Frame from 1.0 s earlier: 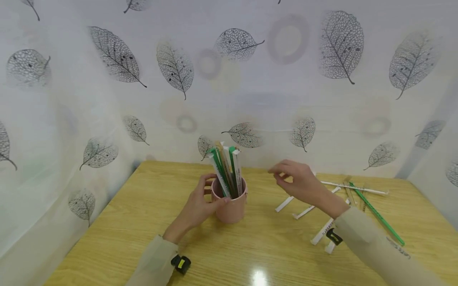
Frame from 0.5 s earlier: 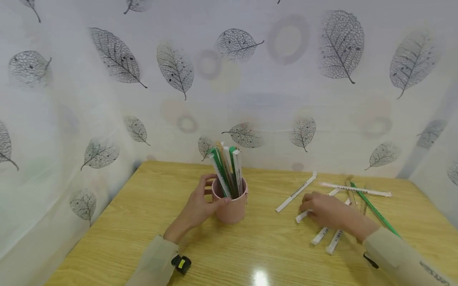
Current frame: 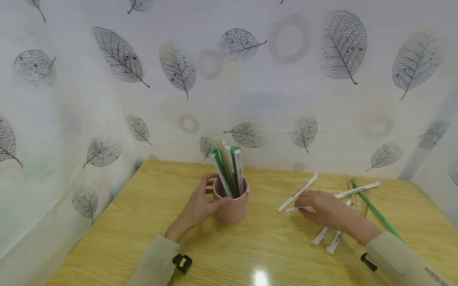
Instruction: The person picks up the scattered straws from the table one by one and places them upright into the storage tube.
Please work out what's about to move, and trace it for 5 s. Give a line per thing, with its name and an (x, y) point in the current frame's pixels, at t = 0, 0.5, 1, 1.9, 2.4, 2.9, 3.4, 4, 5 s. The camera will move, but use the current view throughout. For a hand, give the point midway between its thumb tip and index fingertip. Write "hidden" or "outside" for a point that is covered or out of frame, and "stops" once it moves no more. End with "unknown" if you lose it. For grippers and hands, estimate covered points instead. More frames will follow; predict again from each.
white paper-wrapped straw: (313, 206) (302, 178) (272, 151) (244, 170) (242, 176) hidden hidden hidden hidden
white paper-wrapped straw: (329, 226) (329, 226) (329, 226) (329, 226) (329, 226) (329, 226) (332, 222) (324, 221) (284, 174)
right hand: (297, 210) (291, 162) (273, 132) (246, 153) (244, 169) (273, 190) (317, 239) (305, 225) (282, 153)

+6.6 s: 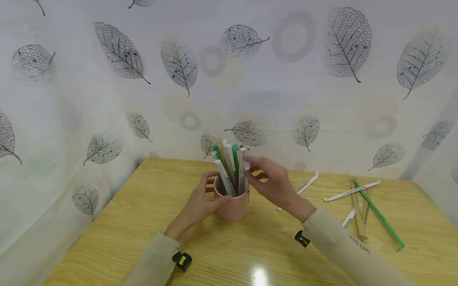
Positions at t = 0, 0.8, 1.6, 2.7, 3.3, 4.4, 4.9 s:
white paper-wrapped straw: (301, 189) (301, 189) (302, 195) (287, 167) (255, 153) (241, 178) hidden
right hand: (245, 167) (279, 197) (288, 208) (282, 143) (261, 125) (245, 168) (280, 177)

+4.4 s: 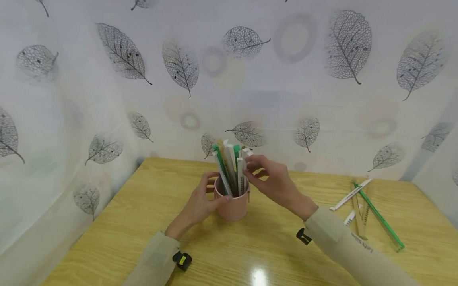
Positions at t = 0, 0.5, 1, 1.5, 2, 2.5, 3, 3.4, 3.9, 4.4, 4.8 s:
white paper-wrapped straw: (351, 195) (351, 195) (352, 194) (351, 194) (333, 189) (322, 175) (312, 164) (288, 158) (263, 154) (252, 167) (245, 176)
right hand: (246, 169) (280, 178) (338, 206) (335, 209) (319, 184) (316, 165) (318, 145) (295, 134) (274, 127) (258, 142) (247, 162)

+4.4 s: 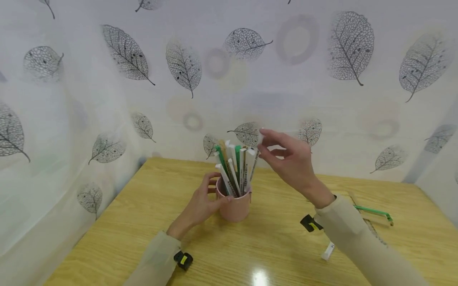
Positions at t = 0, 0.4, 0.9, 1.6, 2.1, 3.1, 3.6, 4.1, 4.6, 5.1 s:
white paper-wrapped straw: (254, 167) (248, 176) (246, 176) hidden hidden hidden hidden hidden hidden hidden
white paper-wrapped straw: (330, 249) (330, 249) (330, 249) (330, 249) (339, 241) (325, 207) (340, 184) (318, 167) (276, 149) (249, 151)
right hand: (260, 143) (249, 163) (250, 169) (319, 228) (329, 250) (316, 211) (348, 169) (324, 147) (282, 129) (252, 133)

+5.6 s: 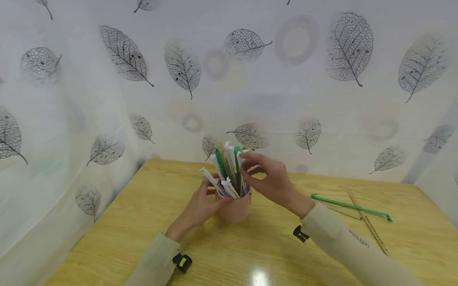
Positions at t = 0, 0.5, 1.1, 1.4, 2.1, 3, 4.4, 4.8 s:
green wrapped straw: (351, 207) (351, 207) (351, 207) (351, 207) (331, 191) (318, 175) (249, 169) (247, 175)
right hand: (241, 166) (246, 176) (298, 175) (319, 193) (319, 188) (312, 152) (252, 151) (249, 164)

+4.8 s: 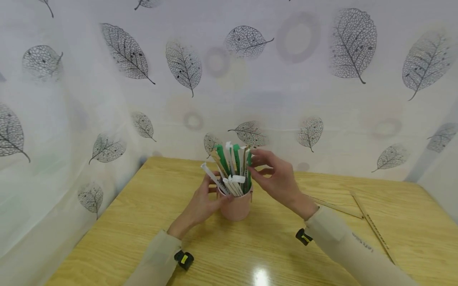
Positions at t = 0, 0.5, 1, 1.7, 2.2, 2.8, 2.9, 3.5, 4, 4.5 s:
green wrapped straw: (248, 173) (248, 177) (230, 184) stops
brown paper-wrapped straw: (327, 204) (327, 204) (327, 204) (313, 199) (306, 198) (305, 180) (303, 175) (268, 151) (250, 161) (244, 172)
right hand: (250, 162) (254, 167) (288, 176) (296, 196) (297, 196) (293, 157) (292, 153) (273, 125) (254, 140) (243, 167)

